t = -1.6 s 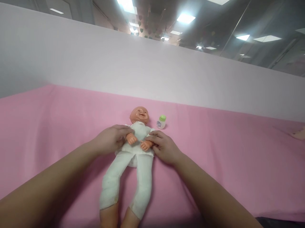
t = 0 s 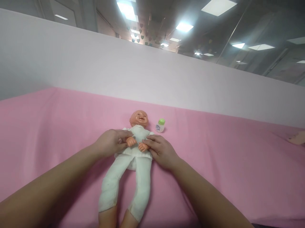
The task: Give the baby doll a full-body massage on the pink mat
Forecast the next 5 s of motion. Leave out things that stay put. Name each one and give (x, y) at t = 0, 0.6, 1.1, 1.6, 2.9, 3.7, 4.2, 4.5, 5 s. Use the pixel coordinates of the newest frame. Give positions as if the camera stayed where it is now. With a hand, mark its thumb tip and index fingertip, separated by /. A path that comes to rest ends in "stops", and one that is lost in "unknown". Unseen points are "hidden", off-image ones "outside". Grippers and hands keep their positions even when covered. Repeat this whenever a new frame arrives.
left hand: (129, 144)/(134, 136) (110, 126)/(106, 124) (128, 138)/(128, 133) (127, 143)/(133, 135) (127, 146)/(133, 142) (110, 127)/(107, 125) (129, 143)/(133, 139) (127, 146)/(134, 142) (113, 125)/(111, 123)
right hand: (151, 148)/(143, 140) (170, 132)/(173, 133) (157, 142)/(155, 132) (151, 147)/(146, 138) (149, 151)/(140, 146) (169, 133)/(173, 131) (153, 146)/(149, 139) (150, 148)/(143, 144) (172, 128)/(173, 126)

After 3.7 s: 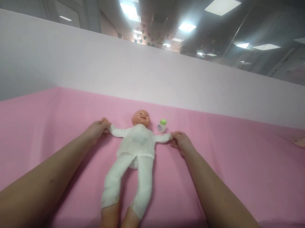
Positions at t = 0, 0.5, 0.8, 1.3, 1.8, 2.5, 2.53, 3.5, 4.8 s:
left hand: (112, 127)/(109, 125) (130, 143)/(135, 139) (129, 146)/(136, 142) (115, 125)/(113, 123) (121, 126)/(120, 125) (130, 141)/(135, 136) (131, 141)/(135, 135) (119, 124)/(117, 122) (110, 128)/(109, 122)
right hand: (171, 133)/(174, 132) (154, 147)/(151, 139) (151, 148)/(144, 145) (173, 129)/(174, 127) (170, 131)/(176, 126) (152, 146)/(149, 139) (153, 145)/(151, 137) (169, 131)/(174, 124) (170, 134)/(177, 129)

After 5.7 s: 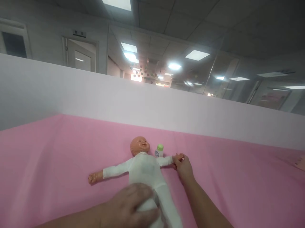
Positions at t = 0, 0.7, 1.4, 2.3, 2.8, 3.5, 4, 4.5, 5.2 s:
left hand: outside/(159, 216) (131, 174)/(144, 167) outside/(154, 211) (133, 179)/(141, 168) (141, 213)/(155, 202) (133, 177)/(142, 167) (139, 198)/(148, 184) (134, 182)/(143, 173) (135, 184)/(142, 177)
right hand: (174, 157)/(179, 153) (155, 169)/(146, 160) (173, 156)/(174, 153) (154, 172)/(147, 160) (173, 158)/(176, 155) (152, 169)/(147, 161) (168, 156)/(169, 152) (168, 158)/(176, 150) (155, 164)/(155, 158)

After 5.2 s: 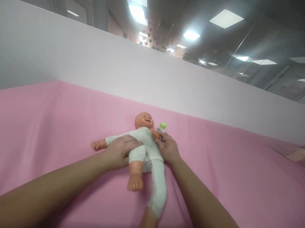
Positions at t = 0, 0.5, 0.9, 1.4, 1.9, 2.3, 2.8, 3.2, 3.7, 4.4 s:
left hand: (137, 154)/(144, 149) (140, 172)/(153, 167) (132, 149)/(139, 145) (137, 154)/(144, 145) (143, 186)/(157, 175) (137, 156)/(147, 145) (138, 154)/(143, 147) (141, 181)/(155, 174) (137, 149)/(140, 146) (143, 175)/(157, 170)

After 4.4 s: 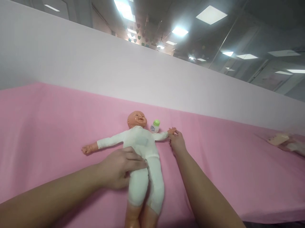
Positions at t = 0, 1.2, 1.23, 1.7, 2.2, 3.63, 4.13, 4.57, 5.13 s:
baby doll in white clothes: (140, 150) (130, 146) (129, 146) (129, 147) (129, 147) (131, 146) stops
left hand: (137, 175)/(151, 168) (121, 140)/(116, 145) (121, 139)/(116, 144) (117, 143)/(110, 129) (118, 131)/(112, 115) (119, 127)/(115, 121) (128, 138)/(129, 125) (112, 121)/(112, 125) (125, 133)/(122, 120)
right hand: (169, 132)/(173, 128) (147, 158)/(141, 139) (146, 159)/(140, 139) (122, 196)/(112, 188) (144, 149)/(135, 143) (121, 203)/(116, 184) (137, 154)/(136, 140) (122, 205)/(121, 186) (131, 177)/(127, 163)

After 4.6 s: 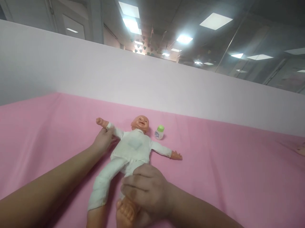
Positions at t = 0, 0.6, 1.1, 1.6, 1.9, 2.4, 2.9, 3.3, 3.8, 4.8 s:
left hand: (116, 127)/(116, 130) (128, 139)/(126, 126) (130, 144)/(132, 130) (112, 129)/(113, 129) (114, 126)/(115, 125) (129, 145)/(135, 132) unknown
right hand: (121, 216)/(121, 195) (131, 186)/(127, 171) (141, 157)/(141, 142) (120, 227)/(119, 202) outside/(109, 207) (143, 157)/(140, 147) (128, 194)/(127, 182) outside/(114, 209) (144, 162)/(141, 149) (114, 225)/(112, 207)

